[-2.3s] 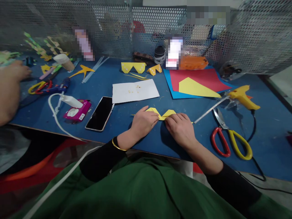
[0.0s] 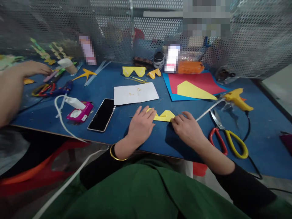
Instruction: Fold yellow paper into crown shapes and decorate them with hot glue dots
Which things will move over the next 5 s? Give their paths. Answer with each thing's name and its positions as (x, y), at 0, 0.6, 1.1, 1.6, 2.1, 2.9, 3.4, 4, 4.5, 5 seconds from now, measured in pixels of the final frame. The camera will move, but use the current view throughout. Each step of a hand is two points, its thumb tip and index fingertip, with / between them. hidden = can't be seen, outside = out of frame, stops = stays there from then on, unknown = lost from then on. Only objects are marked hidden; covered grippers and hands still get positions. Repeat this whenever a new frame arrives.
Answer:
folded yellow paper crown with long thin ends: (160, 117) (162, 104) (166, 100) (168, 101) (169, 99) (163, 95) (155, 92) (164, 94) (170, 98) (175, 107)
left hand: (153, 123)/(156, 112) (159, 105)/(159, 106) (166, 99)/(168, 103) (168, 102)/(168, 106) (169, 101)/(169, 103) (162, 96)/(162, 97) (154, 93)/(156, 94) (165, 95)/(165, 98) (171, 100)/(170, 102) (175, 109)/(174, 110)
right hand: (175, 123)/(173, 124) (179, 104)/(178, 94) (177, 92)/(176, 97) (174, 95)/(174, 98) (177, 94)/(179, 99) (167, 99)/(167, 104) (159, 110)/(156, 105) (168, 100)/(169, 106) (178, 93)/(180, 98) (190, 87)/(189, 89)

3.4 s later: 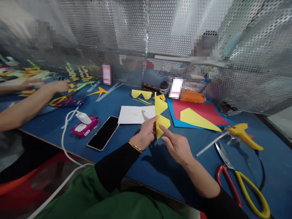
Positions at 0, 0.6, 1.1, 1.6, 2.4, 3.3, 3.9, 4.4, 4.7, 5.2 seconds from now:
folded yellow paper crown with long thin ends: (160, 116) (168, 120) (174, 125) (178, 135) (189, 129) (187, 124) (176, 133) (170, 154) (169, 157) (169, 157)
left hand: (159, 116)/(160, 117) (168, 120)/(169, 124) (174, 127)/(173, 128) (178, 137)/(177, 137) (172, 129)/(171, 130) (164, 119)/(164, 122) (161, 132)/(162, 133) (158, 152)/(161, 154) (166, 171)/(166, 152) (168, 180)/(166, 153)
right hand: (162, 135)/(159, 129) (172, 127)/(172, 132) (182, 121)/(183, 126) (193, 117)/(192, 119) (201, 117)/(201, 118) (204, 117)/(204, 118) (193, 126)/(191, 125) (183, 162)/(177, 159) (180, 166)/(175, 162) (166, 174)/(170, 153)

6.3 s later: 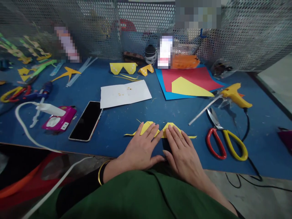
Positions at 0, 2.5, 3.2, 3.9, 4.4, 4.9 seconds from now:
right hand: (163, 150)/(165, 130) (150, 154)/(156, 131) (154, 150)/(155, 131) (168, 141)/(169, 125) (163, 153)/(162, 134) (160, 155)/(159, 136)

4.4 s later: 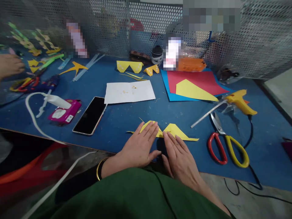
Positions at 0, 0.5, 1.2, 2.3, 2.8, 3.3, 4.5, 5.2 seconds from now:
left hand: (162, 152)/(159, 128) (158, 150)/(160, 136) (141, 145)/(143, 133) (163, 147)/(160, 126) (159, 140)/(157, 127) (159, 142)/(157, 127) (160, 149)/(157, 128) (159, 154)/(162, 133)
right hand: (163, 153)/(164, 134) (160, 154)/(160, 136) (182, 155)/(187, 137) (176, 148)/(182, 130) (160, 146)/(164, 127) (159, 143)/(166, 124) (158, 153)/(166, 130) (160, 156)/(166, 134)

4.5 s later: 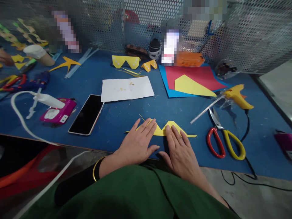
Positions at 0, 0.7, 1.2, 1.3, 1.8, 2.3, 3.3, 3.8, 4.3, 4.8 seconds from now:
folded yellow paper crown with long thin ends: (162, 131) (161, 130) (161, 130) (161, 130) (162, 130) (161, 130) (159, 117) stops
left hand: (160, 146)/(157, 125) (159, 151)/(161, 131) (160, 151)/(163, 134) (159, 151)/(163, 134) (160, 151)/(163, 134) (137, 147)/(137, 132) (165, 147)/(160, 121) (163, 140)/(160, 122) (141, 130)/(138, 113) (153, 121)/(157, 112)
right hand: (158, 150)/(165, 128) (160, 154)/(166, 131) (167, 152)/(169, 134) (173, 151)/(175, 134) (163, 151)/(165, 133) (161, 151)/(164, 133) (166, 138)/(172, 123) (164, 140)/(171, 124) (175, 138)/(182, 126) (176, 126)/(173, 130)

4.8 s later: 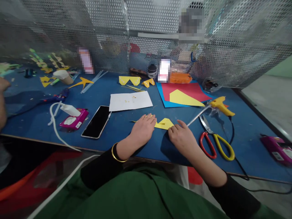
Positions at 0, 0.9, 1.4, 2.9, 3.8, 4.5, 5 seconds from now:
folded yellow paper crown with long thin ends: (157, 124) (165, 135) (161, 131) (162, 131) (161, 128) stops
left hand: (153, 127)/(156, 119) (161, 126)/(166, 127) (159, 146)/(160, 143) (160, 147)/(162, 147) (160, 142)/(158, 145) (158, 141)/(156, 145) (160, 153)/(163, 144)
right hand: (173, 131)/(171, 134) (176, 142)/(167, 134) (166, 142)/(162, 138) (167, 146)/(165, 147) (165, 142)/(165, 145) (164, 142)/(167, 145) (169, 145)/(167, 143)

